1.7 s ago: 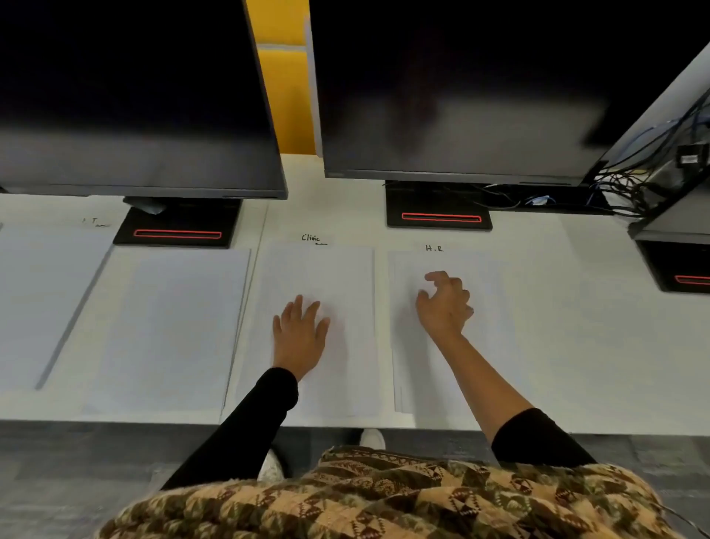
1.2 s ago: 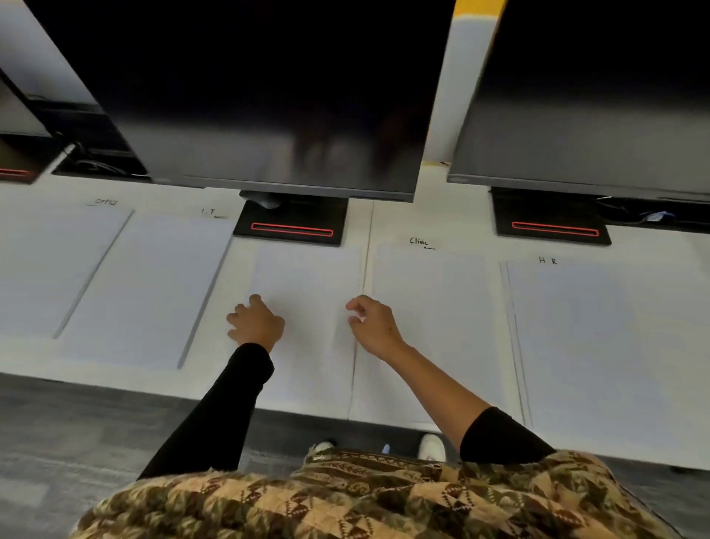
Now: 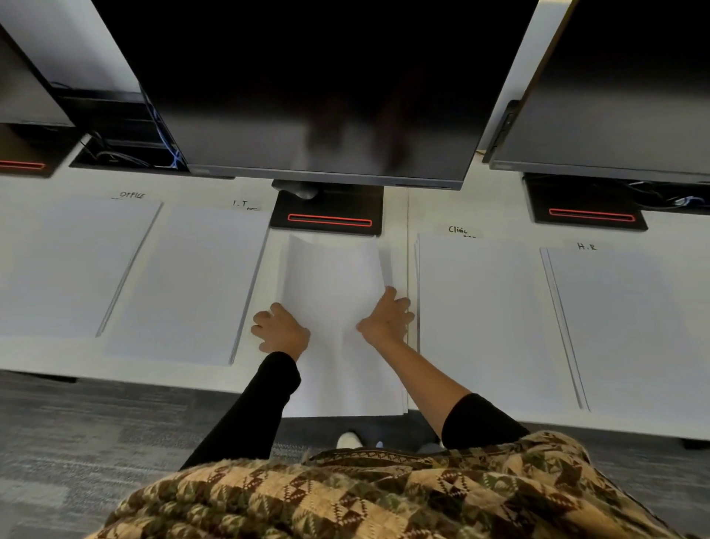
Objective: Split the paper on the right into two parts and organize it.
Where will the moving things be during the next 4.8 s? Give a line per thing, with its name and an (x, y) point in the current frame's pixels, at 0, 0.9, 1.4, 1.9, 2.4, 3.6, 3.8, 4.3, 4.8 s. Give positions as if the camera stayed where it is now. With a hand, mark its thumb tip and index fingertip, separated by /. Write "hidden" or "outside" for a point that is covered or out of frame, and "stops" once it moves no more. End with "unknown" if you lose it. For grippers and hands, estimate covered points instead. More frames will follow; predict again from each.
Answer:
stack of white paper: (338, 325) (334, 293) (333, 220) (414, 206) (616, 261) (636, 343) (634, 347) (709, 276) outside
left hand: (302, 332)/(278, 315) (300, 287)/(301, 270) (298, 209)/(273, 185) (359, 180)/(346, 170) (552, 248)/(534, 235) (594, 335)/(549, 309) (593, 341)/(546, 314) (650, 259)/(607, 238) outside
right hand: (363, 326)/(392, 290) (373, 283)/(388, 274) (393, 200)/(419, 182) (476, 201)/(472, 202) (685, 244)/(677, 241) (640, 336)/(677, 320) (643, 336)/(674, 329) outside outside

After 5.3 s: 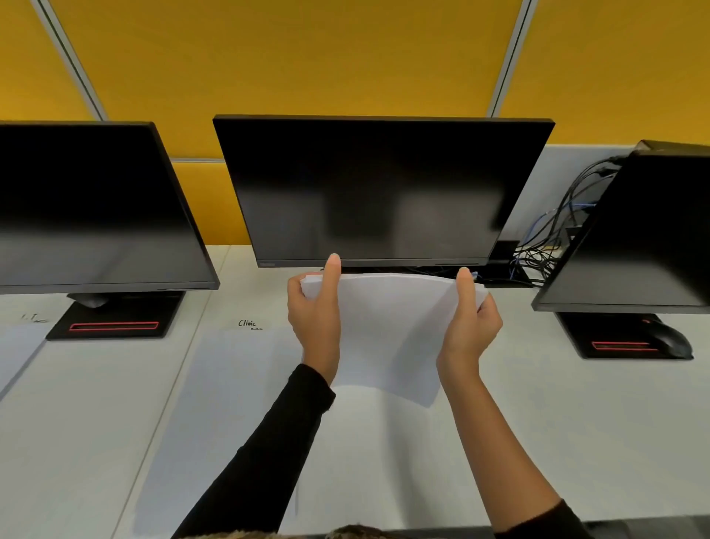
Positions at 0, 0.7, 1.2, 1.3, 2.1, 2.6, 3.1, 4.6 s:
left hand: (328, 259)/(318, 268) (335, 260)/(306, 264) (327, 261)/(298, 253) (324, 261)/(310, 254) (315, 275)/(335, 280) (344, 283)/(335, 271) (353, 280)/(320, 268) (334, 266)/(327, 268)
right hand: (469, 272)/(457, 301) (455, 300)/(455, 307) (459, 304)/(457, 316) (460, 304)/(459, 315) (290, 298)/(311, 247) (421, 300)/(456, 281) (443, 287)/(444, 286) (462, 291)/(448, 294)

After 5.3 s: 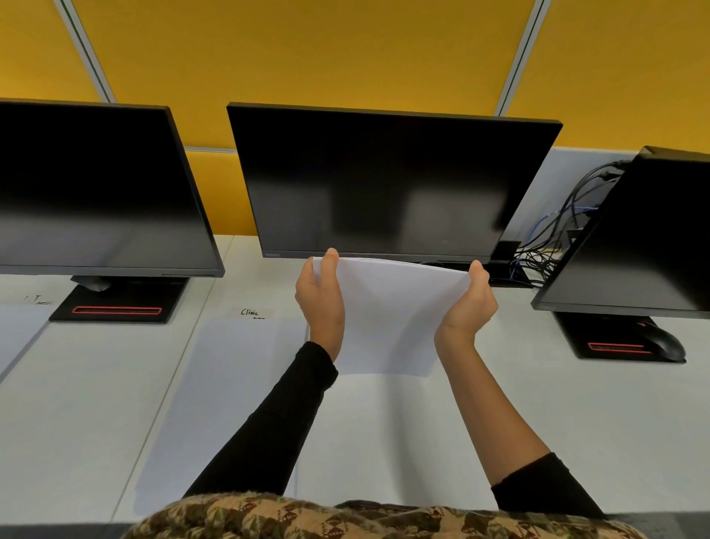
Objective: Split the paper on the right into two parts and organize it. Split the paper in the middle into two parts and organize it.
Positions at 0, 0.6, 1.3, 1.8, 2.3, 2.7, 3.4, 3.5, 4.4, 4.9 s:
stack of white paper: (390, 317) (392, 315) (386, 315) (383, 356) (378, 410) (377, 412) (374, 407) stops
left hand: (328, 249)/(320, 257) (328, 248)/(325, 256) (315, 322)/(319, 311) (319, 341)/(325, 354) (312, 400)/(316, 404) (313, 396)/(317, 398) (311, 393)/(317, 394) (312, 392)/(318, 394) (354, 498)/(334, 417) (333, 485)/(340, 426)
right hand: (470, 262)/(459, 282) (462, 314)/(453, 305) (449, 336)/(446, 331) (442, 352)/(441, 355) (437, 406)/(447, 412) (435, 399)/(439, 398) (430, 398)/(437, 397) (429, 398)/(436, 397) (432, 509)/(422, 422) (435, 495)/(420, 428)

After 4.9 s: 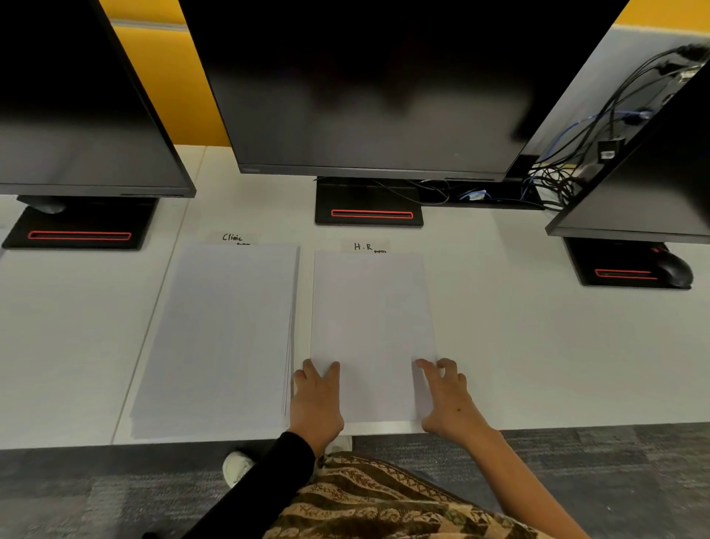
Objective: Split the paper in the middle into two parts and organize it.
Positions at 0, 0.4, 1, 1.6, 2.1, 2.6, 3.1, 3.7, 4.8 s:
stack of white paper: (220, 337) (220, 337) (220, 337) (224, 337) (212, 351) (204, 356) (183, 250) (112, 260) (146, 243)
left hand: (329, 408)/(334, 355) (326, 406)/(333, 352) (287, 350)/(257, 313) (186, 335)/(155, 304) (179, 351)/(138, 327) (165, 357)/(139, 340) (129, 255)/(110, 243) (30, 200)/(9, 158) (74, 199)/(37, 176)
right hand: (428, 416)/(416, 355) (429, 415)/(415, 357) (373, 368)/(377, 317) (236, 333)/(275, 299) (225, 339)/(282, 318) (219, 351)/(270, 320) (225, 239)/(236, 230) (165, 205)/(227, 197) (219, 198)/(240, 193)

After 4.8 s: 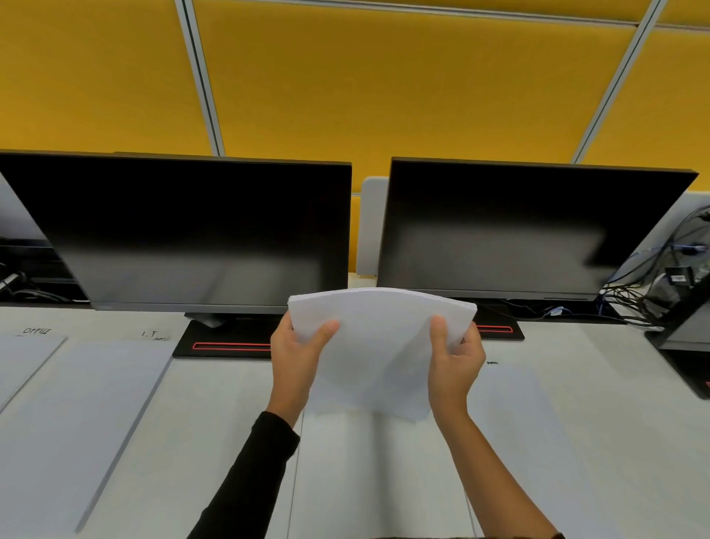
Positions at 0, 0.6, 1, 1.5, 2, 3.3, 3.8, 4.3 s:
left hand: (334, 318)/(316, 303) (300, 287)/(316, 301) (341, 296)/(311, 284) (344, 312)/(318, 290) (345, 317)/(331, 309) (336, 331)/(324, 310) (317, 299)/(317, 305) (304, 291)/(315, 302)
right hand: (435, 318)/(441, 313) (442, 297)/(443, 309) (438, 296)/(452, 305) (315, 329)/(339, 286) (323, 314)/(350, 267) (430, 330)/(435, 319) (452, 306)/(443, 324) (454, 307)/(443, 326)

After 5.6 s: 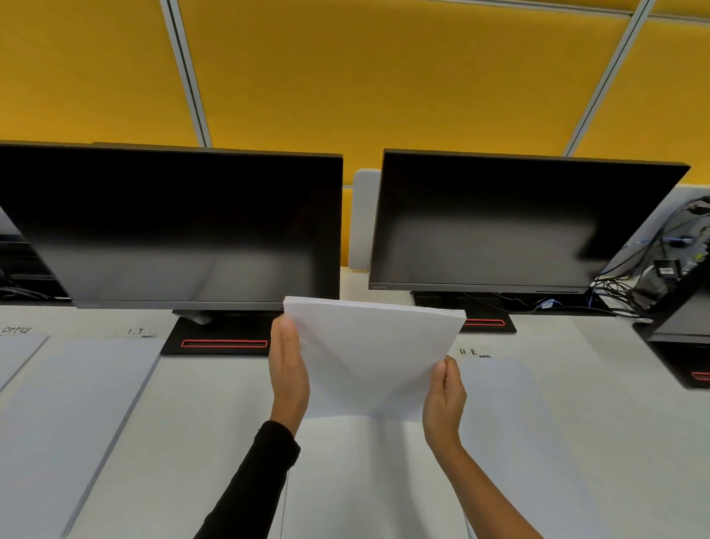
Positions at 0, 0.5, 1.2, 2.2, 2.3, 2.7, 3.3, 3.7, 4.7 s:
stack of white paper: (366, 358) (365, 357) (365, 357) (362, 442) stops
left hand: (290, 315)/(308, 318) (299, 366)/(304, 351) (294, 378)/(292, 365) unknown
right hand: (440, 362)/(425, 362) (437, 380)/(433, 364) (431, 385)/(426, 373) (429, 441)/(427, 445) (428, 442)/(425, 446) (425, 440)/(426, 440) (430, 442)/(428, 446) (419, 445)/(428, 427) (425, 537)/(412, 468)

